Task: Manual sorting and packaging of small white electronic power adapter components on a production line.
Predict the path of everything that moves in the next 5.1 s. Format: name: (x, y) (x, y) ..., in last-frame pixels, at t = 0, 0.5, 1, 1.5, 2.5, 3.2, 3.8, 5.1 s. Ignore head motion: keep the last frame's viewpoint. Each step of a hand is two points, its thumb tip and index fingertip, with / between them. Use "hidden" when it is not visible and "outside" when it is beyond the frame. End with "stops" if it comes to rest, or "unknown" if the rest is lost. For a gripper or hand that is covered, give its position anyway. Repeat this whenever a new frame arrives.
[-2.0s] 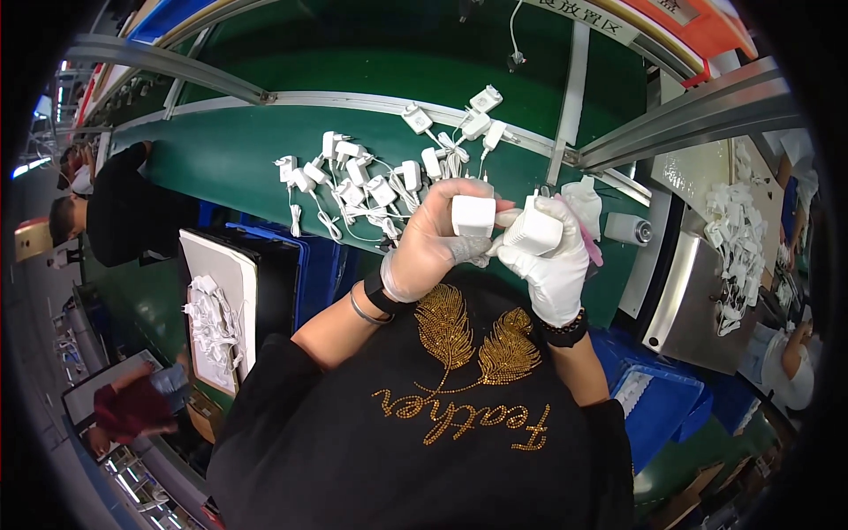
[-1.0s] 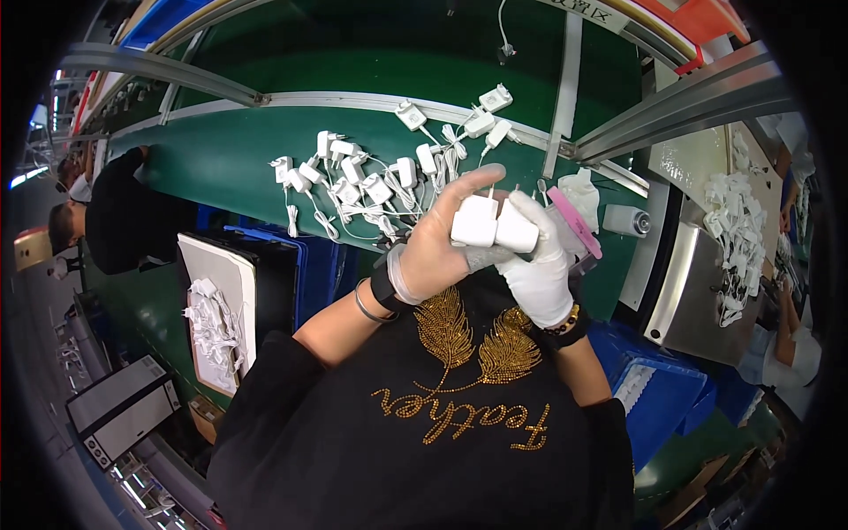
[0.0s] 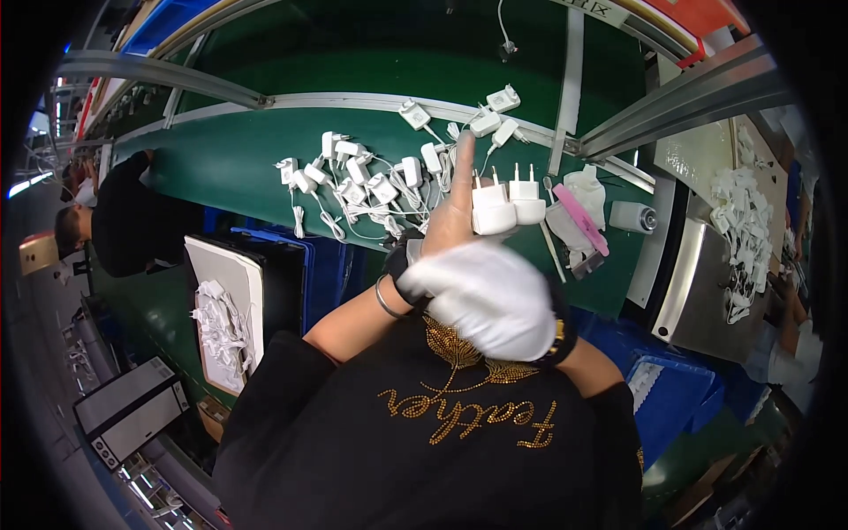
white power adapter with cable: (492, 211) (491, 221) (474, 218) (470, 227) (486, 273) (487, 283) hidden (449, 210)
white power adapter with cable: (526, 203) (520, 211) (513, 216) (503, 223) (479, 332) (481, 340) hidden (483, 245)
left hand: (514, 233)/(469, 142) (515, 242)/(488, 159) (514, 249)/(482, 164) (500, 252)/(481, 178) (496, 318)/(523, 259) (502, 325)/(530, 257) unknown
right hand: (448, 305)/(438, 263) (529, 209)/(536, 169) (540, 208)/(533, 183) (540, 233)/(546, 226) (504, 299)/(504, 240) (497, 306)/(495, 261) (498, 298)/(496, 254) (503, 243)/(514, 207)

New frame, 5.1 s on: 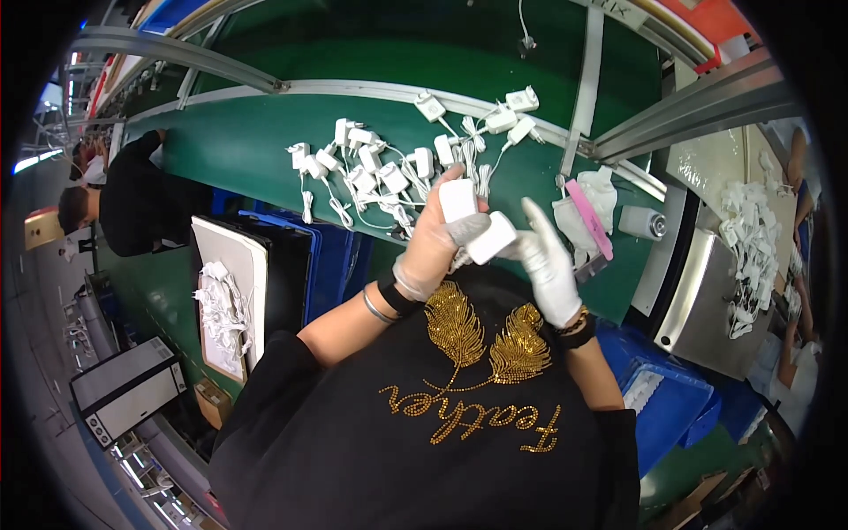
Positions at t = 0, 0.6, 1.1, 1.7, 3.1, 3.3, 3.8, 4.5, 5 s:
white power adapter with cable: (458, 201) (551, 198) (632, 200) (628, 208) hidden hidden hidden hidden hidden
white power adapter with cable: (490, 238) (554, 238) (625, 239) (644, 266) hidden hidden hidden hidden hidden
white power adapter with cable: (521, 130) (521, 130) (521, 130) (519, 185) (437, 147) (427, 149) (462, 182) (461, 203) (477, 210)
white power adapter with cable: (500, 121) (500, 121) (500, 121) (500, 121) (518, 152) (510, 170) (580, 210) (535, 214) (535, 233)
left hand: (486, 227)/(469, 174) (539, 211)/(535, 161) (501, 149)/(504, 121) (490, 197)/(505, 162) (455, 188)/(436, 126) (466, 200)/(441, 127) (489, 227)/(476, 159) (472, 240)/(465, 174) (487, 237)/(473, 183)
right hand: (511, 238)/(523, 202) (529, 216)/(563, 174) (640, 218)/(571, 176) (644, 222)/(580, 189) (526, 165)/(523, 142) (510, 183)/(510, 167) (581, 232)/(589, 172) (505, 238)/(537, 173) (502, 258)/(526, 204)

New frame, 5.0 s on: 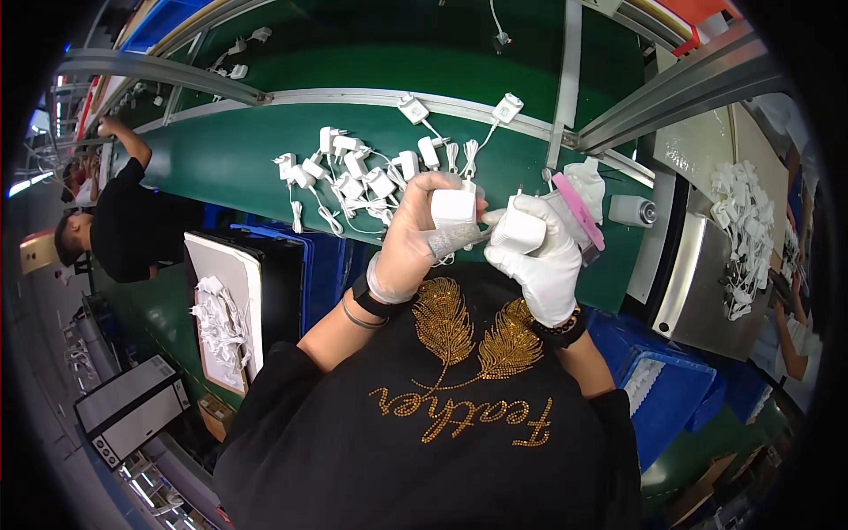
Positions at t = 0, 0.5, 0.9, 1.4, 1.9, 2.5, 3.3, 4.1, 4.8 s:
white power adapter with cable: (453, 208) (451, 212) (505, 224) (583, 209) (618, 199) (624, 215) hidden hidden hidden
white power adapter with cable: (519, 228) (510, 230) (532, 223) (620, 205) (636, 251) (643, 272) hidden hidden hidden
white power adapter with cable: (507, 109) (507, 109) (507, 109) (507, 109) (507, 109) (502, 118) (486, 166) (493, 157) (536, 198)
white power adapter with cable: (413, 109) (413, 109) (413, 109) (413, 109) (413, 109) (413, 109) (413, 109) (440, 100) (475, 182)
left hand: (473, 235)/(456, 182) (470, 234)/(456, 193) (520, 245)/(516, 203) (539, 143)/(519, 101) (507, 161)/(522, 143) (478, 170)/(482, 158) (443, 201)/(444, 183) (453, 113)/(423, 88) (492, 221)/(471, 137)
right hand: (491, 256)/(511, 200) (490, 254)/(503, 205) (502, 245)/(521, 197) (631, 214)/(595, 170) (626, 228)/(580, 187) (632, 246)/(575, 216) (774, 242)/(761, 238) (477, 162)/(496, 147) (511, 231)/(545, 152)

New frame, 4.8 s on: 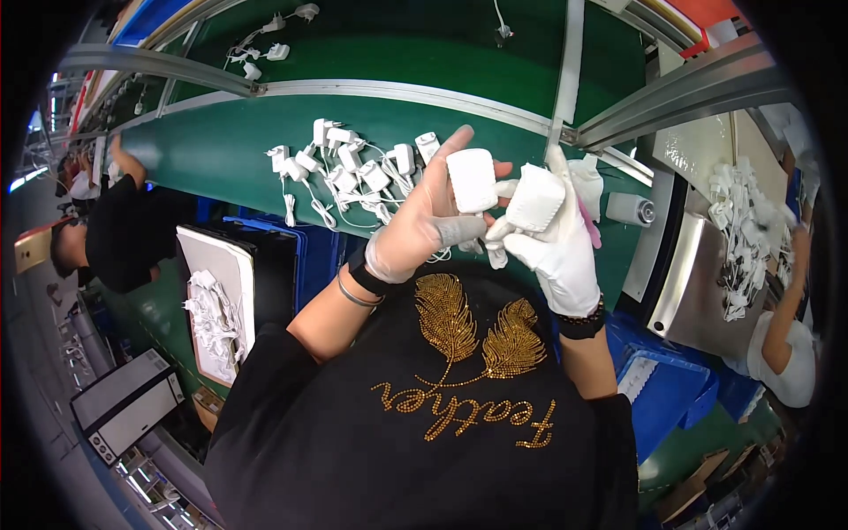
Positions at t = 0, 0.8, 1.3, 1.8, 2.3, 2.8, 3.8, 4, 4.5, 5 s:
white power adapter with cable: (535, 199) (539, 220) (539, 222) (543, 244) (537, 239) (520, 235) (591, 189) (599, 222) (628, 245) (648, 257)
white power adapter with cable: (472, 180) (482, 209) (479, 213) (495, 237) (495, 236) (482, 237) (561, 198) (589, 194) (615, 202) (633, 210)
white power adapter with cable: (404, 159) (404, 159) (404, 159) (404, 159) (404, 159) (404, 159) (404, 159) (394, 154) (359, 136) (425, 165)
left hand: (489, 220)/(469, 133) (498, 239)/(496, 170) (493, 240)/(495, 183) (510, 260)/(515, 212) (518, 263)/(522, 204) (514, 260)/(502, 199) (419, 170)/(395, 139) (421, 168)/(399, 140) (343, 140)/(356, 114) (417, 161)/(422, 137)
right hand: (508, 231)/(545, 150) (507, 249)/(531, 192) (502, 253)/(532, 193) (522, 221)/(544, 213) (574, 209)/(543, 183) (530, 227)/(536, 184) (622, 200)/(566, 156) (623, 199)/(551, 172) (613, 222)/(579, 197) (632, 232)/(598, 203)

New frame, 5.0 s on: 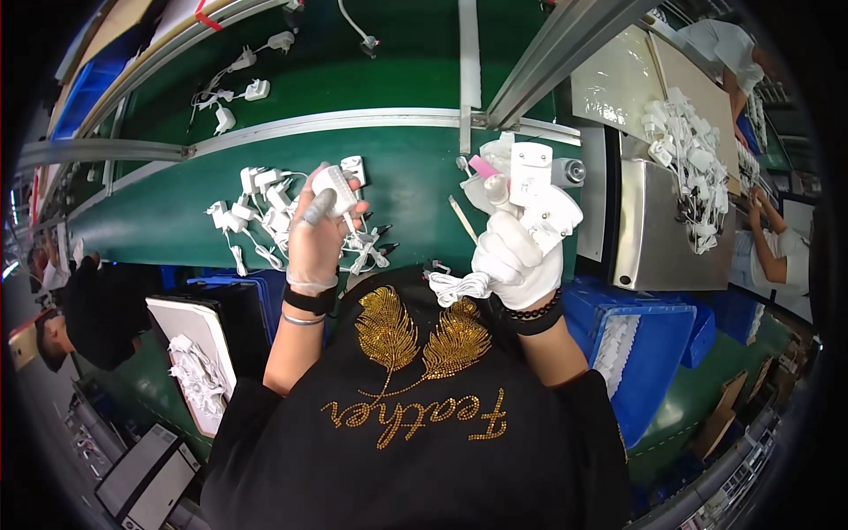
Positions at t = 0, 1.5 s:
white power adapter with cable: (334, 191) (289, 223)
white power adapter with cable: (352, 170) (352, 187)
left hand: (324, 190)/(328, 164) (314, 247)/(270, 199)
right hand: (542, 196)/(490, 178) (349, 188)/(337, 146)

